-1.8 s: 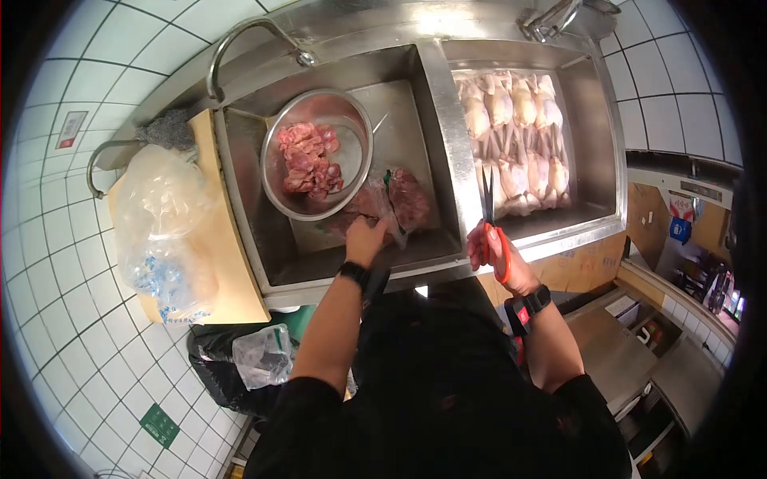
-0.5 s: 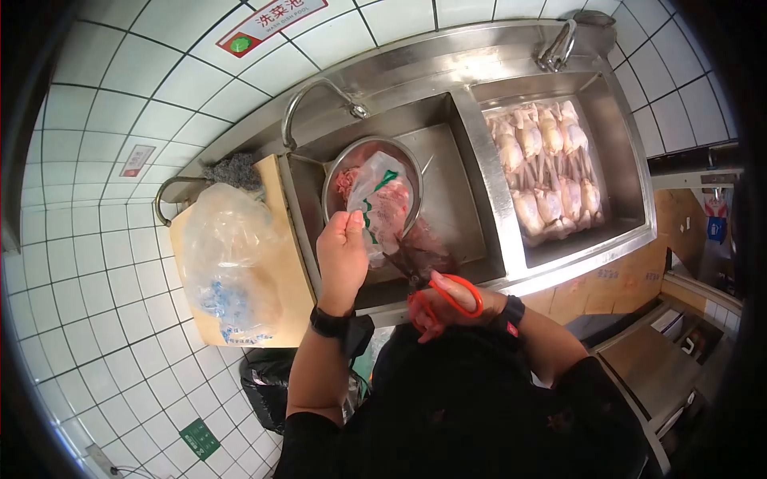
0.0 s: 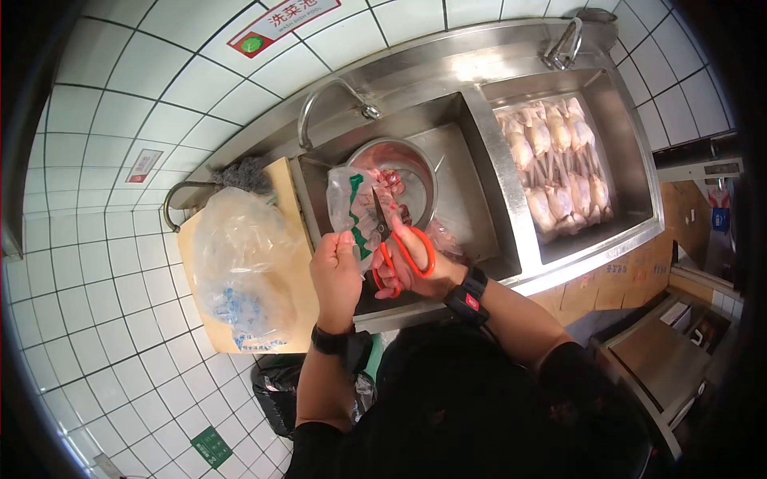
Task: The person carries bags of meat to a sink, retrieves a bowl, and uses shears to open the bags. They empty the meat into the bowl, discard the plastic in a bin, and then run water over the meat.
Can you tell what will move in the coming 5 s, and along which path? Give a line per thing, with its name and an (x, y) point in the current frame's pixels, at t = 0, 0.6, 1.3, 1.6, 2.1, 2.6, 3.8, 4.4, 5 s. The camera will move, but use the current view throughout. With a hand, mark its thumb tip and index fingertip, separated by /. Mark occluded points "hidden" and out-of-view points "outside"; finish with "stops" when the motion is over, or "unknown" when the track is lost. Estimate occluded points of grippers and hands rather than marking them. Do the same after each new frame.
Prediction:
orange-handled shears: (394, 239) (386, 181) (287, 278) stops
clear meat bag with green stripe: (358, 211) (338, 256) (242, 343) (245, 320) (325, 229) (405, 248) (388, 209) (390, 214) (385, 224)
left hand: (347, 234)/(353, 247) (301, 272)/(311, 281) (215, 366)/(227, 370) (221, 340)/(231, 346) (303, 260)/(304, 264) (412, 248)/(407, 242) (397, 245)/(378, 223) (371, 252)/(372, 240) (365, 258)/(369, 249)
right hand: (399, 215)/(384, 268) (372, 170)/(375, 204) (286, 297)/(289, 293) (279, 348)/(257, 331) (338, 257)/(346, 251) (393, 208)/(407, 217) (392, 212)/(391, 221) (401, 186)/(407, 177) (383, 186)/(384, 185)

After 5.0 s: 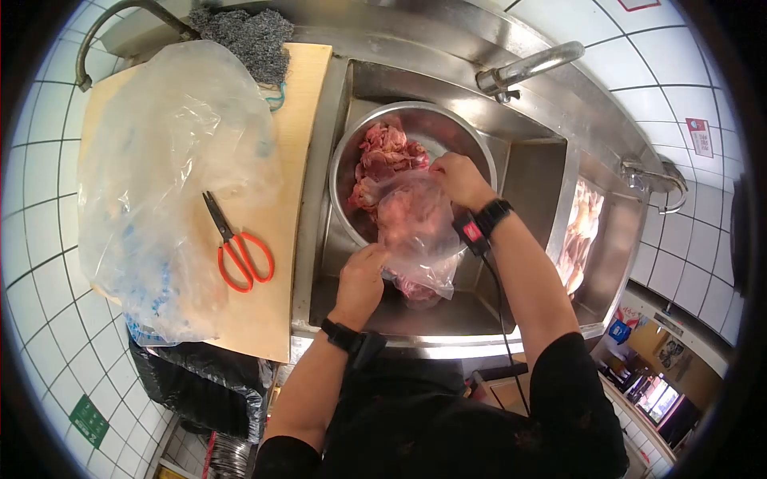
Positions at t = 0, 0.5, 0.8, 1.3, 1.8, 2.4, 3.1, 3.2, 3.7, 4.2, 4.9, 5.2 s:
clear meat bag with green stripe: (416, 224) (438, 222) (439, 216) (320, 366) (186, 425) hidden hidden hidden hidden hidden hidden hidden
empty clear plastic bag: hidden hidden hidden hidden (263, 417) hidden hidden hidden (246, 371) outside hidden hidden
left hand: (377, 263)/(388, 253) (377, 266)/(394, 247) (386, 276)/(395, 248) (256, 414)/(233, 398) (221, 446)/(214, 446) (242, 413)/(237, 412) (241, 411)/(239, 408) (241, 411)/(239, 408) (244, 413)/(239, 412) (256, 421)/(242, 416) (305, 429)/(294, 418) (386, 374)/(379, 358)
right hand: (436, 174)/(435, 172) (491, 160)/(490, 157) (498, 173)/(495, 170) (471, 314)/(500, 280) (331, 385)/(313, 376) (312, 350)/(305, 340) (300, 305)/(300, 300) (308, 301)/(306, 297) (287, 370)/(282, 366) outside (383, 427)/(386, 417) (491, 348)/(499, 332)

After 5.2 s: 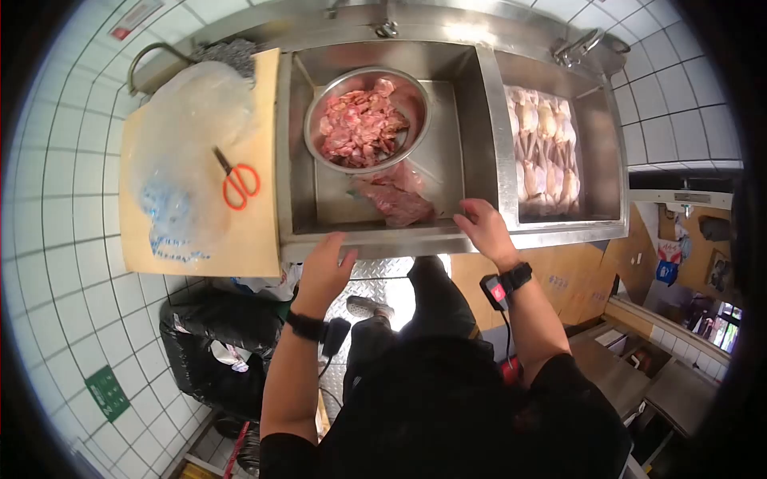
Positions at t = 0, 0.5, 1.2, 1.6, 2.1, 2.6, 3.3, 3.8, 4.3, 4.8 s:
orange-handled shears: (235, 177) (235, 177) (235, 177) (235, 177) (235, 177) (235, 177) (248, 180) (395, 167) (416, 158) (379, 153)
clear meat bag with green stripe: (399, 194) (404, 190) (443, 164) (451, 159) (385, 140) (359, 113) (359, 113) (359, 113) (362, 121) (365, 108)
clear meat bag with green stripe: hidden (379, 193) (382, 203) (347, 190) (338, 190) stops
left hand: (353, 252)/(343, 236) (373, 210)/(356, 187) (350, 210)/(350, 210) (348, 200)/(343, 185) (377, 147)/(386, 134) (287, 147)/(285, 144) (259, 186)/(250, 190) (391, 176)/(387, 170) (337, 152)/(325, 158) (327, 134)/(328, 141)
right hand: (457, 216)/(462, 202) (416, 193)/(423, 194) (454, 169)/(456, 179) (469, 165)/(464, 172) (372, 158)/(373, 158) (363, 181)/(360, 170) (326, 175)/(325, 174) (384, 163)/(377, 172) (411, 142)/(409, 174) (377, 133)/(371, 176)

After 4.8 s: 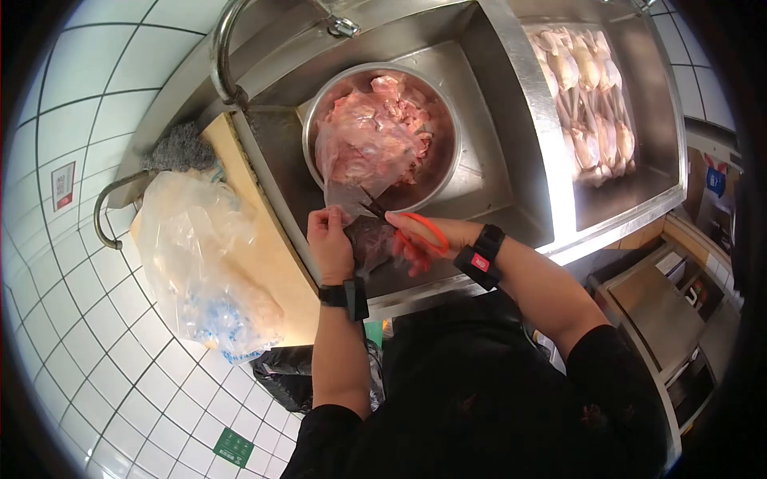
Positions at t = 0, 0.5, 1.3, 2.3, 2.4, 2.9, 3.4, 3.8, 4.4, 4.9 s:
orange-handled shears: (401, 224) (371, 224) (380, 243) (410, 141) (402, 137) (389, 183) (402, 176) (406, 174) (408, 136) (386, 166)
clear meat bag with green stripe: (363, 156) (354, 158) (360, 174) (374, 196) (369, 195) (369, 209) (368, 187) (374, 188) (374, 208) (372, 196)
left hand: (333, 208)/(337, 214) (329, 218)/(331, 226) (339, 228)/(340, 228) (357, 252)/(365, 257) (355, 252)/(366, 257) (368, 250)/(375, 251) (394, 234)/(393, 210) (391, 240)/(382, 237) (376, 264)/(369, 271) (405, 244)/(397, 242)
right hand: (391, 211)/(401, 252) (360, 204)/(374, 253) (375, 222)/(378, 267) (397, 148)/(386, 142) (388, 151)/(394, 154) (386, 212)/(391, 193) (398, 203)/(400, 183) (408, 183)/(412, 173) (407, 151)/(417, 146) (392, 185)/(399, 164)

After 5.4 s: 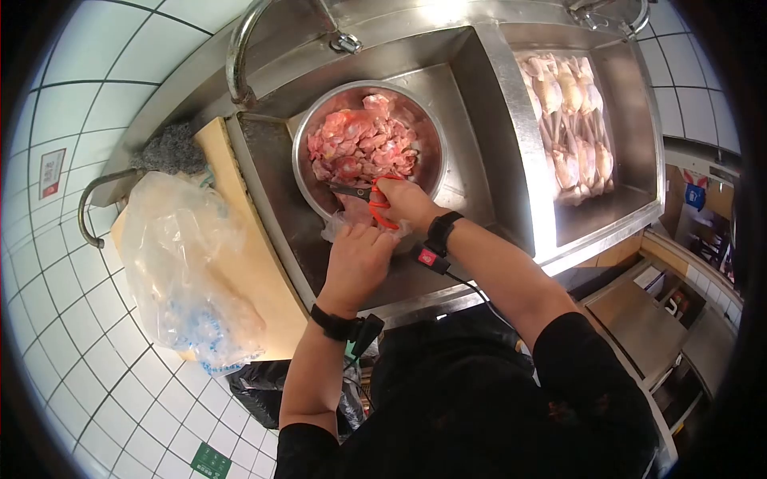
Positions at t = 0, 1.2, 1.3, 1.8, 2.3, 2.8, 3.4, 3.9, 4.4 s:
orange-handled shears: (373, 198) (427, 169) (422, 168) (408, 164) (410, 189) (447, 171) (455, 200) (432, 213) (441, 227)
clear meat bag with green stripe: (357, 213) (366, 151) (365, 151) (360, 159) (367, 170) (368, 173) (199, 330) (281, 439) hidden
left hand: (393, 244)/(388, 246) (377, 211)/(353, 188) (379, 217)/(356, 196) (379, 204)/(375, 196) (355, 198)/(356, 190) (323, 229)/(314, 210) (193, 406)/(183, 397) (292, 456)/(289, 454) (321, 326)/(308, 315)
right hand: (377, 208)/(380, 193) (418, 182)/(433, 178) (417, 182)/(430, 175) (412, 176)/(419, 170) (409, 206)/(415, 210) (423, 197)/(430, 190) (436, 206)/(454, 213) (414, 224)/(433, 221) (422, 235)/(441, 237)

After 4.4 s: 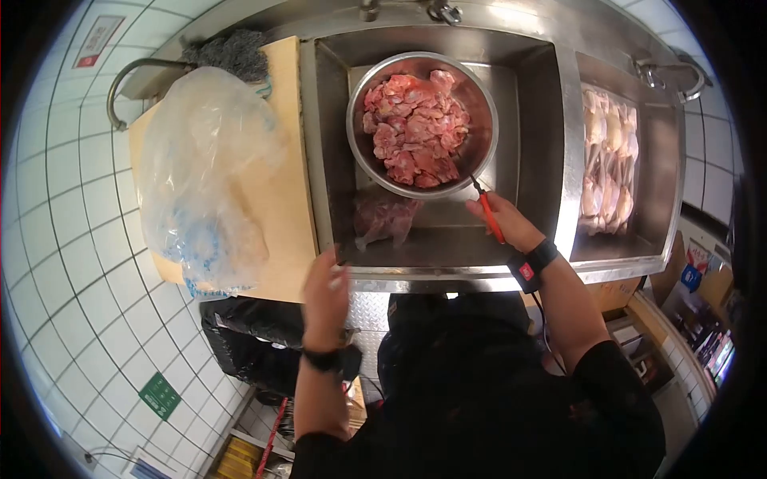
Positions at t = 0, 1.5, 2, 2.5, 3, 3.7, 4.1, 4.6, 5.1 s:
orange-handled shears: (484, 202) (489, 207) (445, 210) (421, 194) (403, 154) (269, 220) (254, 220) stops
clear meat bag with green stripe: (385, 220) (417, 148) (415, 148) (413, 149) (407, 148) (413, 166) (409, 160) (411, 152) (436, 160)
left hand: (337, 268)/(326, 253) (405, 181)/(381, 185) (387, 183)/(392, 190) (391, 182)/(390, 192) (397, 193)/(394, 195) (389, 210)/(388, 207) (383, 206)/(392, 210) (424, 188)/(410, 172) (437, 211)/(431, 213)
right hand: (468, 203)/(479, 213) (495, 197)/(483, 229) (450, 195)/(446, 239) (421, 169)/(422, 219) (401, 127)/(402, 161) (280, 242)/(290, 230) (392, 177)/(392, 159) (435, 156)/(438, 152) (471, 120)/(473, 117)

